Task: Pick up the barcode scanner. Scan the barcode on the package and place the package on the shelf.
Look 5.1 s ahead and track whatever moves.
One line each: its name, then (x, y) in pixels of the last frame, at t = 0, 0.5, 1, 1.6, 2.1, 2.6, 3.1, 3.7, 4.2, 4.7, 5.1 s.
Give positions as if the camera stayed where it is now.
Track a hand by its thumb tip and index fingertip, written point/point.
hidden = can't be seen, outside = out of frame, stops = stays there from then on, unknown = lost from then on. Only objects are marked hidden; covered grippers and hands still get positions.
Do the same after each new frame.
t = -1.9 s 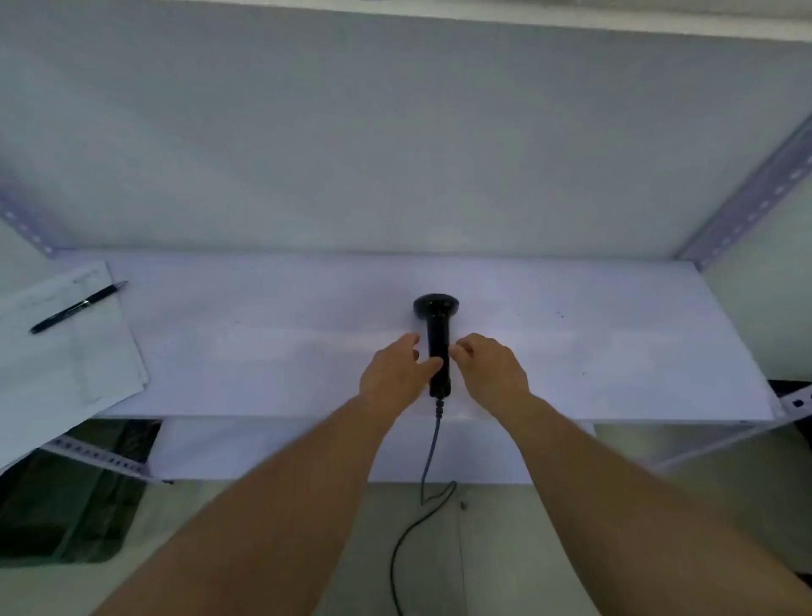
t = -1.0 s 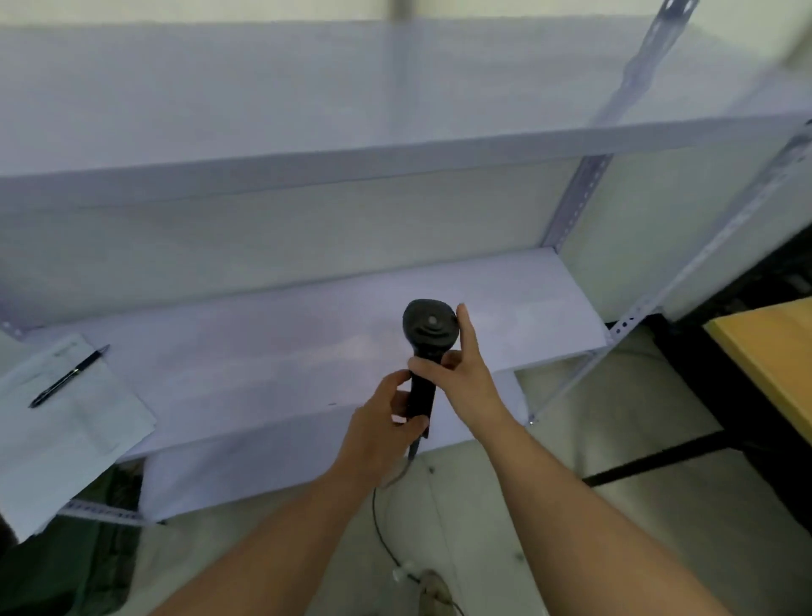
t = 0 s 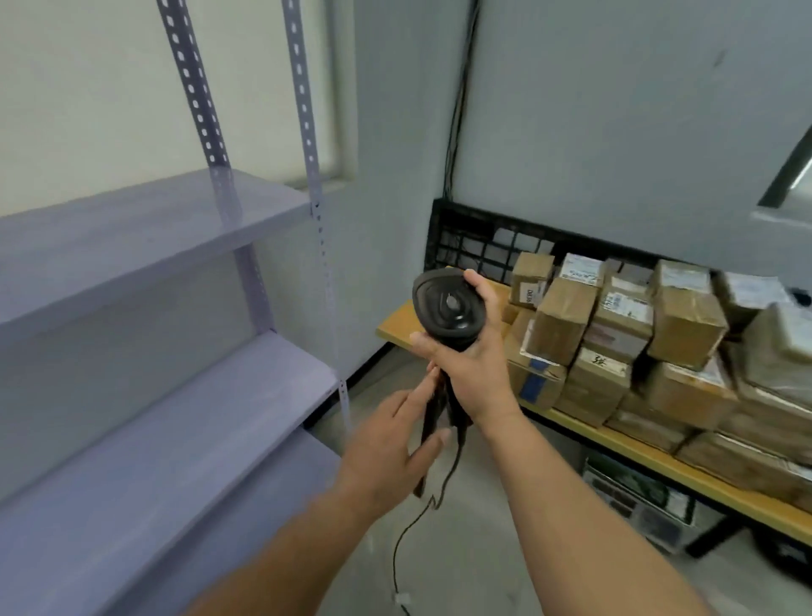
black corded barcode scanner: (450, 337) (660, 335) (731, 345) (695, 322) (660, 313) (624, 307) (606, 311) (603, 338) (559, 303) (398, 215) (310, 178)
brown box with white label and handwritten characters: (562, 318) (562, 318) (562, 318) (559, 308) (548, 308) (519, 286) (484, 289) (470, 305) (425, 270) (269, 163) (200, 169)
left hand: (451, 428)/(440, 366) (572, 357)/(561, 315) (625, 319)/(597, 283) (590, 311)/(555, 287) (540, 320)/(524, 282) (513, 320)/(482, 259) (485, 330)/(447, 263) (474, 348)/(430, 277) (425, 310)/(381, 253) (282, 194)/(219, 156) (181, 163)/(137, 139)
right hand: (407, 339)/(455, 274) (614, 341)/(665, 275) (690, 342)/(742, 295) (656, 323)/(704, 279) (627, 317)/(665, 270) (590, 314)/(621, 258) (572, 322)/(596, 253) (569, 355)/(588, 279) (528, 322)/(551, 237) (369, 236)/(388, 149) (286, 197)/(293, 118)

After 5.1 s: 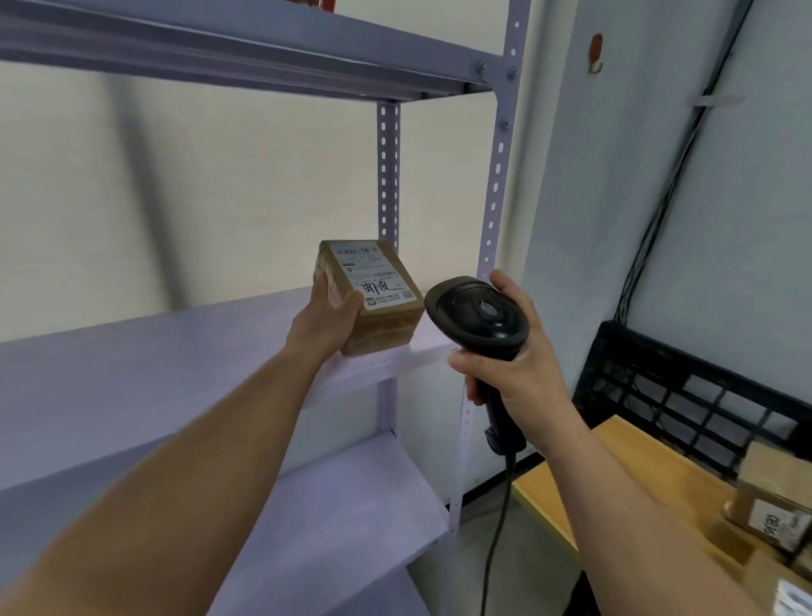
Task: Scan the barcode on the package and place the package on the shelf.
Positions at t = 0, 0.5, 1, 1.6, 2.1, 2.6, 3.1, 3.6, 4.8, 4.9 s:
black corded barcode scanner: (486, 345) (449, 308) (461, 313) (532, 355) outside outside outside outside outside outside
brown box with white label and handwritten characters: (369, 296) (363, 292) (361, 270) (366, 266) stops
left hand: (353, 293)/(324, 264) (377, 285)/(350, 259) (380, 262)/(356, 249) (403, 267)/(362, 237) (656, 500)/(610, 440) outside outside outside outside outside
right hand: (451, 362)/(483, 275) (423, 320)/(451, 249) (438, 327)/(465, 261) (501, 369)/(532, 295) (754, 590)/outside outside outside outside outside outside

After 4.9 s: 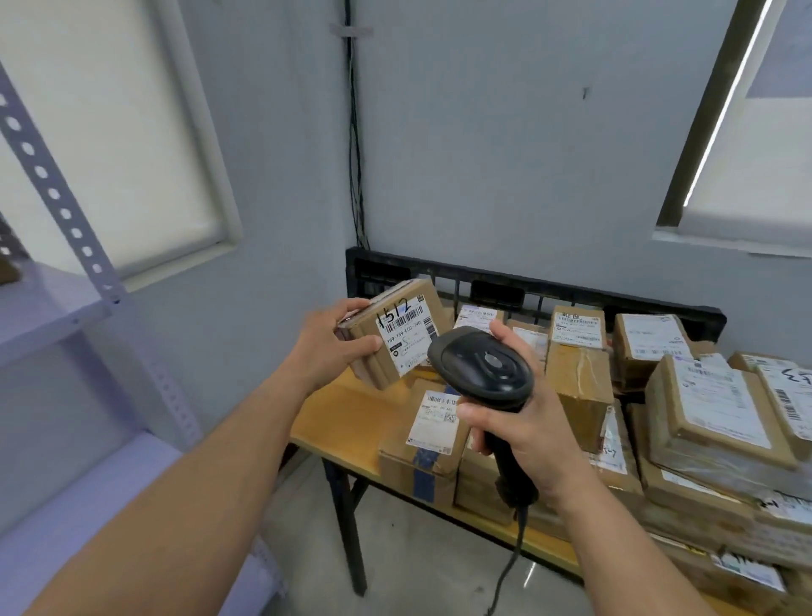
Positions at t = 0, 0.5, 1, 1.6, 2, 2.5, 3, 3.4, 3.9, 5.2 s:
black corded barcode scanner: (490, 395) (291, 362) (24, 368) outside outside outside (72, 343) (297, 407) (550, 425) (654, 429)
small brown box marked 1512 with red print: (395, 333) (173, 295) outside outside outside outside outside stops
yellow-taped brown box with large black handwriting: (581, 387) (581, 387) (581, 387) (581, 387) (581, 387) (581, 387) (581, 387) (581, 387) (581, 387) (539, 378)
left hand: (379, 343)/(371, 307) (155, 317)/(119, 285) outside outside outside outside outside (238, 407)/(201, 377) (473, 398)/(443, 357) (548, 401)/(503, 330)
right hand: (450, 420)/(483, 322) (259, 397)/(273, 284) outside outside outside outside (48, 374)/(41, 279) (267, 440)/(280, 338) (517, 447)/(541, 346) (607, 439)/(653, 356)

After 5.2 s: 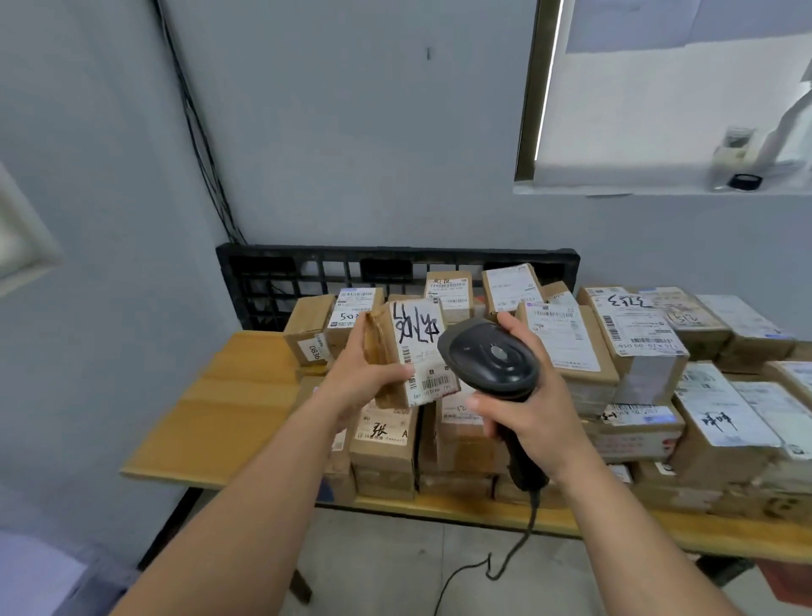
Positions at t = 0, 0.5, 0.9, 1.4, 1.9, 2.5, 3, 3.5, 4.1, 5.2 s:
black corded barcode scanner: (497, 385) (437, 421) (367, 431) (283, 445) (251, 441) (220, 423) (184, 413) (185, 415) (99, 399) outside
yellow-taped brown box with large black handwriting: (412, 352) (309, 342) (234, 343) (142, 356) (96, 362) (132, 365) (94, 359) (113, 370) outside hidden
left hand: (414, 376)/(365, 311) (316, 381)/(235, 309) (239, 377)/(151, 307) (147, 394)/(49, 320) (98, 398)/outside (124, 413)/(110, 353) (70, 389)/(53, 341) (83, 388)/(71, 349) outside unknown
right hand: (458, 406)/(489, 313) (404, 449)/(417, 335) (333, 468)/(338, 349) (241, 487)/(255, 367) (212, 480)/(224, 359) (176, 462)/(195, 343) (140, 460)/(162, 320) (147, 459)/(158, 329) (51, 449)/(63, 311) outside

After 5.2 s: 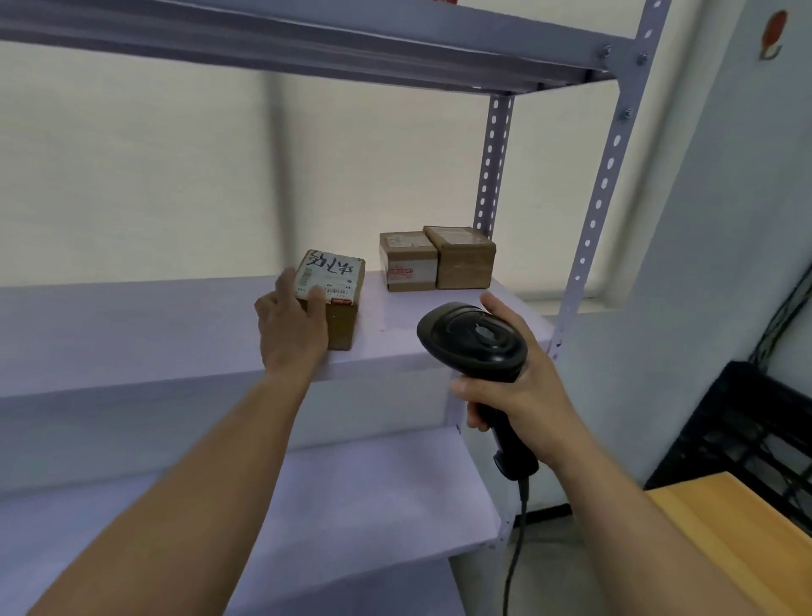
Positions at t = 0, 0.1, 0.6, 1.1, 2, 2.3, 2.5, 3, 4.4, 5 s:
black corded barcode scanner: (483, 368) (469, 358) (442, 323) (452, 320) (709, 537) outside outside outside outside outside
yellow-taped brown box with large black handwriting: (329, 297) (325, 299) (342, 272) (360, 260) stops
left hand: (312, 283)/(290, 269) (333, 289)/(312, 268) (350, 283)/(336, 252) (365, 270)/(355, 242) (577, 433)/(549, 382) outside/(702, 538) outside outside outside outside
right hand: (453, 391)/(472, 295) (440, 380)/(459, 286) (418, 340)/(438, 266) (427, 334)/(451, 266) (650, 548)/(711, 436) outside outside outside outside outside

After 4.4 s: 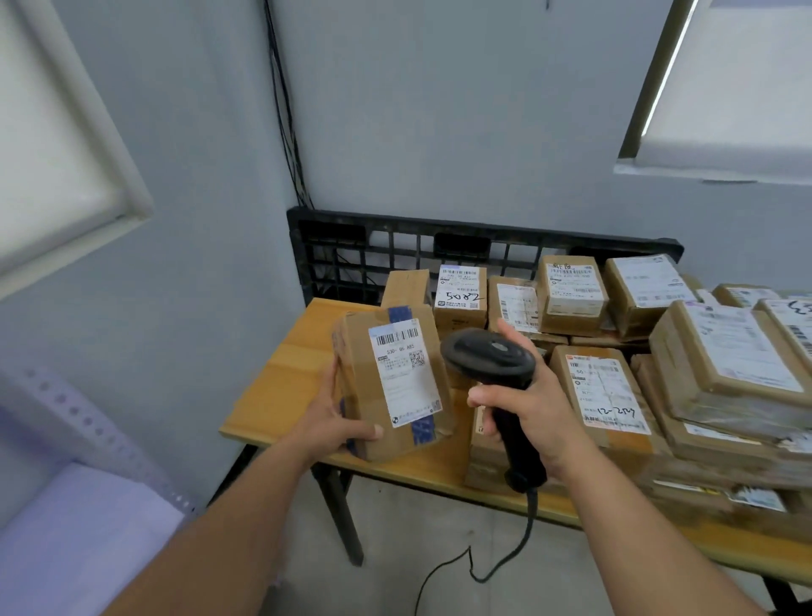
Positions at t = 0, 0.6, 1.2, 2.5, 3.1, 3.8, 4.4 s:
black corded barcode scanner: (499, 384) (515, 403) (497, 463) hidden hidden hidden outside
larger brown box with blue tape: (393, 378) (377, 386) (313, 497) hidden hidden hidden hidden
left hand: (381, 437)/(337, 355) (368, 426)/(305, 333) (327, 498)/(212, 386) unknown
right hand: (468, 399)/(491, 317) (472, 438)/(492, 300) (452, 506)/(466, 341) unknown

